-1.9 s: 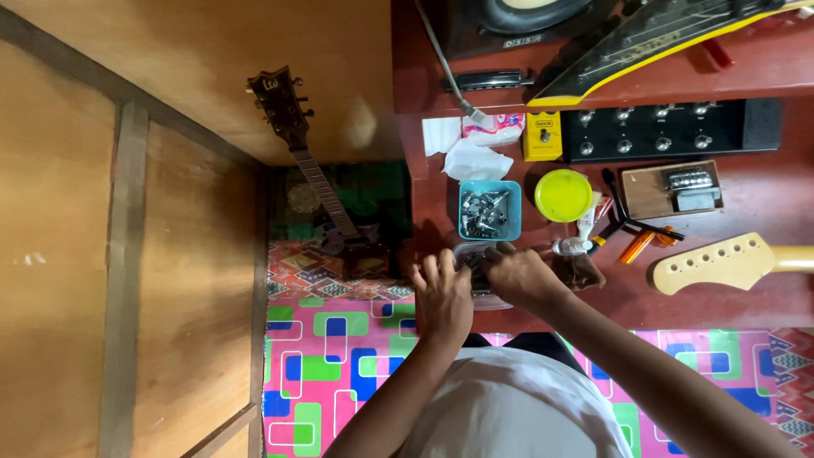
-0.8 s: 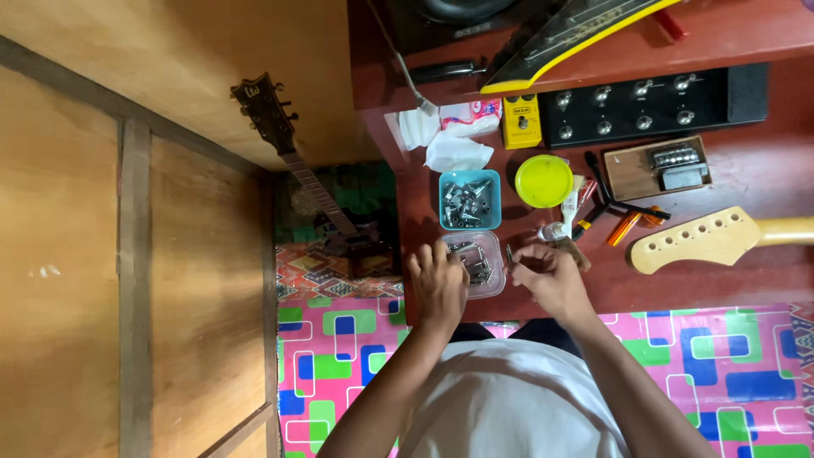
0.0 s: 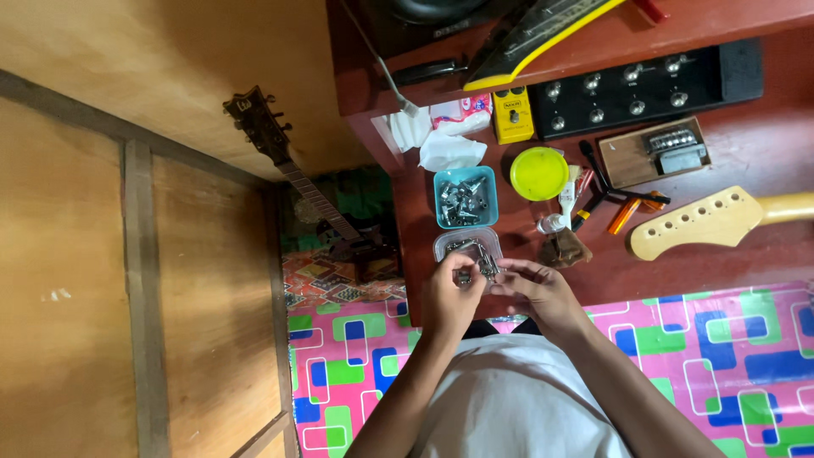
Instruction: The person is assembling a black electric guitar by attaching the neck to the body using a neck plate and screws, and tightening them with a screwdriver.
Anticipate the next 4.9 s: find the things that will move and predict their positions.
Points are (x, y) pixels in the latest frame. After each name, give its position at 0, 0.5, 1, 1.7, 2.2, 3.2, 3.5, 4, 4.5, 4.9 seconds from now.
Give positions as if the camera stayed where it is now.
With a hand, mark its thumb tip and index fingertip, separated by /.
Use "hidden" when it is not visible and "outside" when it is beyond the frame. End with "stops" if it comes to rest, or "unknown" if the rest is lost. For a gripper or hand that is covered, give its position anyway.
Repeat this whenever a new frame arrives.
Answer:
long metal screw: (500, 270) (511, 274) (695, 288) hidden hidden outside outside outside outside outside
long metal screw: hidden hidden hidden hidden hidden hidden hidden hidden (545, 230) (619, 207)
left hand: (479, 272)/(474, 270) (489, 272)/(492, 254) (711, 282)/(729, 264) (724, 176)/(727, 175) (724, 175)/(726, 178) (652, 296)/(639, 289) (475, 277)/(474, 274) (481, 254)/(477, 261) (533, 242)/(533, 243) (802, 145)/(796, 148)
right hand: (499, 279)/(498, 265) (512, 283)/(510, 271) (700, 309)/(692, 287) (760, 176)/(752, 175) (784, 173)/(768, 167) outside outside outside outside outside

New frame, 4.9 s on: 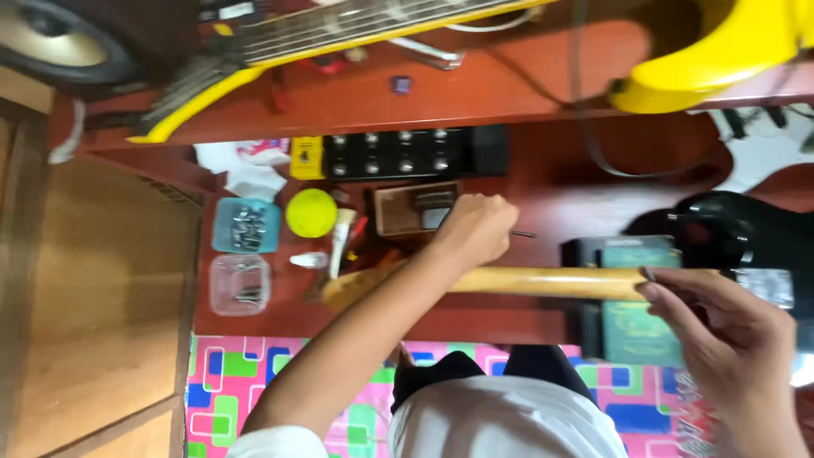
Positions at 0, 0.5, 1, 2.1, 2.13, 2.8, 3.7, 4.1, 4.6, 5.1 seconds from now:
red-handled screwdriver: (355, 234) (355, 234) (354, 232) (361, 225) (361, 225) (345, 236) (351, 294) (647, 322) (625, 289) (616, 291)
long metal screw: (646, 275) (639, 290) (532, 339) hidden hidden hidden (556, 364) outside (803, 260) (800, 260)
long metal screw: (491, 253) (491, 253) (491, 253) hidden hidden (502, 244) (509, 243) stops
long metal screw: (322, 261) (418, 248) (504, 236) stops
left hand: (496, 228)/(497, 229) (494, 229)/(501, 236) (346, 225)/(353, 215) (365, 224)/(357, 218) (365, 224)/(357, 218) (358, 220)/(353, 217) (336, 309)/(338, 282) (735, 351)/(724, 328) (711, 318)/(714, 271) (717, 317)/(719, 273)
right hand: (645, 293)/(648, 277) (649, 308)/(639, 294) (540, 354)/(533, 344) (472, 299)/(489, 309) (474, 299)/(490, 307) (502, 252)/(514, 260) (559, 386)/(566, 368) outside (792, 324)/(796, 272) (787, 319)/(792, 270)

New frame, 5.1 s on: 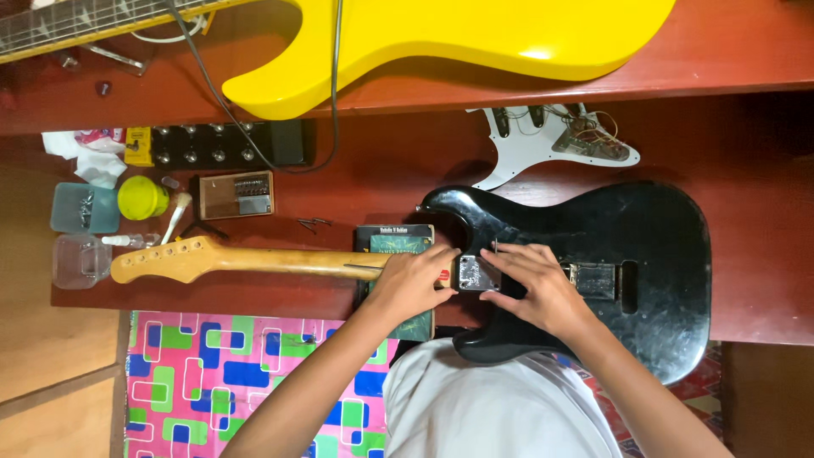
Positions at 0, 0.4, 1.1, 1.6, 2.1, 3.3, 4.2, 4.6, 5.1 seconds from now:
red-handled screwdriver: (401, 271) (387, 266) (393, 264) (403, 260) (414, 264) (411, 266) (598, 306) (575, 295) (558, 296)
long metal screw: (495, 244) hidden hidden hidden hidden (494, 278) (505, 287) stops
left hand: (448, 295)/(455, 255) (438, 290)/(429, 268) (445, 294)/(438, 266) (450, 290)/(455, 248) (478, 290)/(472, 254) (469, 287)/(473, 255) (507, 301)/(511, 280) (506, 290)/(505, 281) (501, 292)/(506, 284)
right hand: (485, 297)/(481, 253) (695, 245)/(739, 237) (677, 259)/(716, 237) (679, 259)/(719, 237) (683, 258)/(732, 239) (497, 292)/(495, 281) (601, 297)/(578, 304) (574, 285)/(558, 295) (540, 288)/(543, 296)

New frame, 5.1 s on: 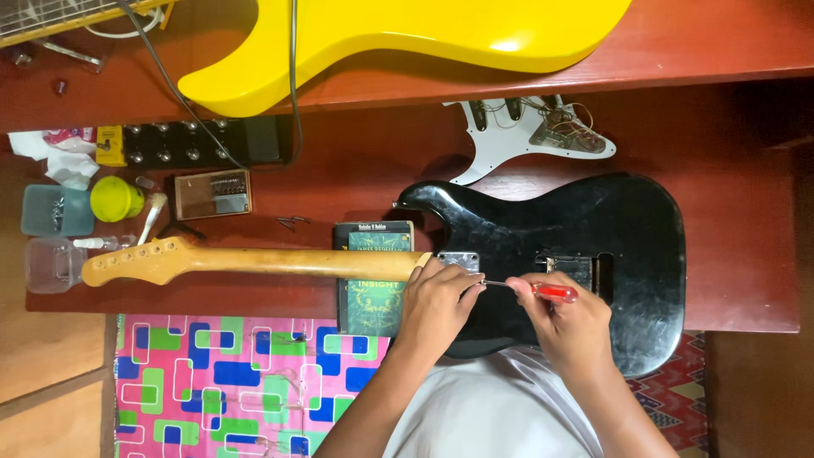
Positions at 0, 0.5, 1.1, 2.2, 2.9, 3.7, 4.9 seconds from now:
red-handled screwdriver: (533, 289) (537, 291) (518, 274) (512, 279) (511, 278) (517, 285) (501, 282)
left hand: (478, 286)/(483, 277) (572, 302)/(568, 285) (538, 282)/(542, 263) (519, 286)/(534, 271) (443, 293)/(443, 247) (532, 298)/(538, 275) (507, 293)/(516, 275)
right hand: (515, 281)/(519, 289) (540, 295)/(545, 311) (513, 293)/(522, 270) (508, 285)/(525, 251) (501, 288)/(508, 262) (516, 281)/(525, 283) (500, 288)/(505, 280)

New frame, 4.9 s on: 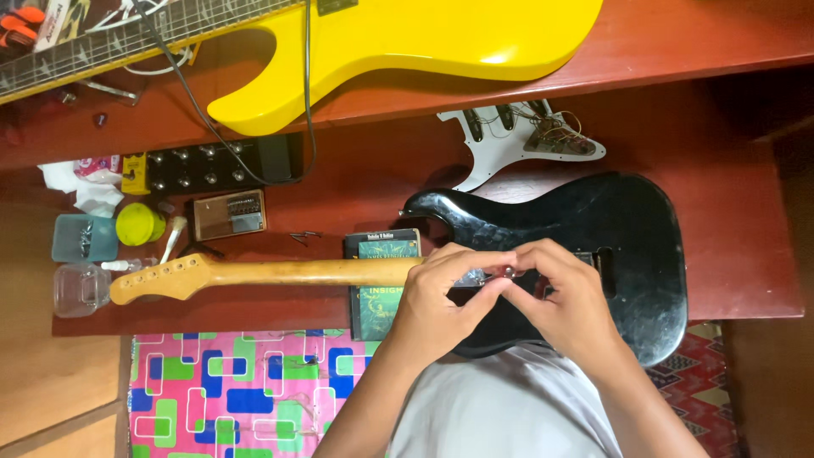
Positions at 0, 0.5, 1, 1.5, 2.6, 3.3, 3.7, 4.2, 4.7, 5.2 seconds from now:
left hand: (507, 280)/(514, 262) (515, 296)/(520, 279) (515, 293)/(523, 273) (508, 283)/(508, 268) (517, 279)/(516, 254) (512, 271)/(516, 253) (515, 281)/(518, 258) (516, 275)/(512, 260) (513, 276)/(510, 248) (516, 281)/(522, 264)

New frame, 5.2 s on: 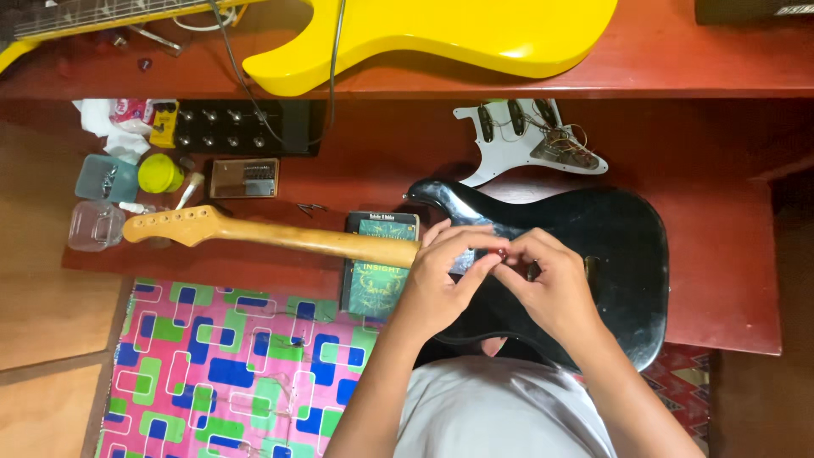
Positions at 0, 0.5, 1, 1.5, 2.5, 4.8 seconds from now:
red-handled screwdriver: (495, 256) (490, 260) (486, 259) (491, 259) (490, 262) (522, 303)
left hand: (499, 259)/(506, 245) (510, 273)/(506, 250) (498, 267)/(494, 250) (502, 271)/(499, 242) (496, 262)/(503, 254) (326, 210)/(323, 211)
right hand: (494, 270)/(504, 264) (488, 265)/(501, 261) (479, 270)/(486, 255) (486, 272)/(491, 271) (476, 276)/(503, 276) (587, 325)/(577, 327)

